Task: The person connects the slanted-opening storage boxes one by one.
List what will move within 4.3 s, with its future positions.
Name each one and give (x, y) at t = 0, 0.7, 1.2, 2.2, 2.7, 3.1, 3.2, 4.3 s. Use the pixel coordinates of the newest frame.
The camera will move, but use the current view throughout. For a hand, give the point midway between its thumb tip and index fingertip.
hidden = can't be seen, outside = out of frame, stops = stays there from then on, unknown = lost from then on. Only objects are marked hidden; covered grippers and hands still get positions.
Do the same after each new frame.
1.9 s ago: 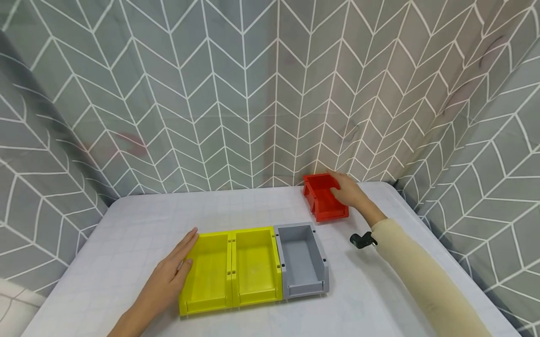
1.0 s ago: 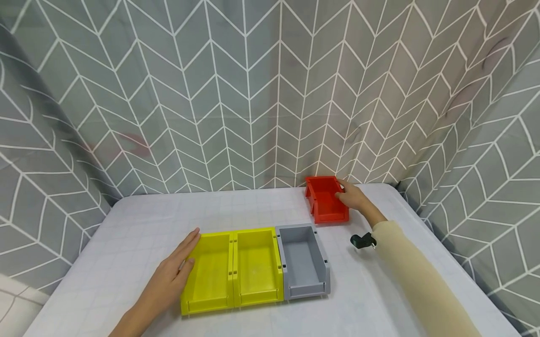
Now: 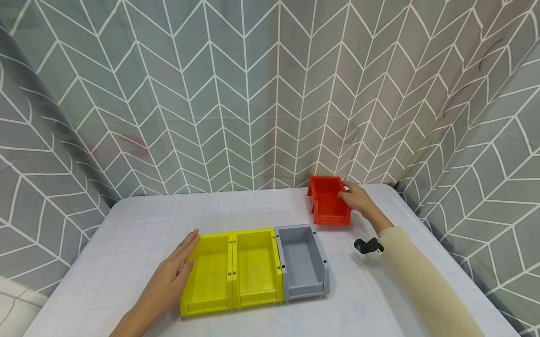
red storage box: (329, 200) (333, 202) (339, 211) (338, 234) (336, 238) (336, 239) stops
connected row of yellow and gray storage boxes: (255, 268) (254, 268) (246, 267) (244, 267) (244, 267) (243, 267) (244, 267) hidden
left hand: (193, 248) (192, 248) (183, 248) stops
right hand: (340, 189) (343, 188) (348, 196) (347, 217) (345, 221) (344, 222) (344, 223) (335, 218)

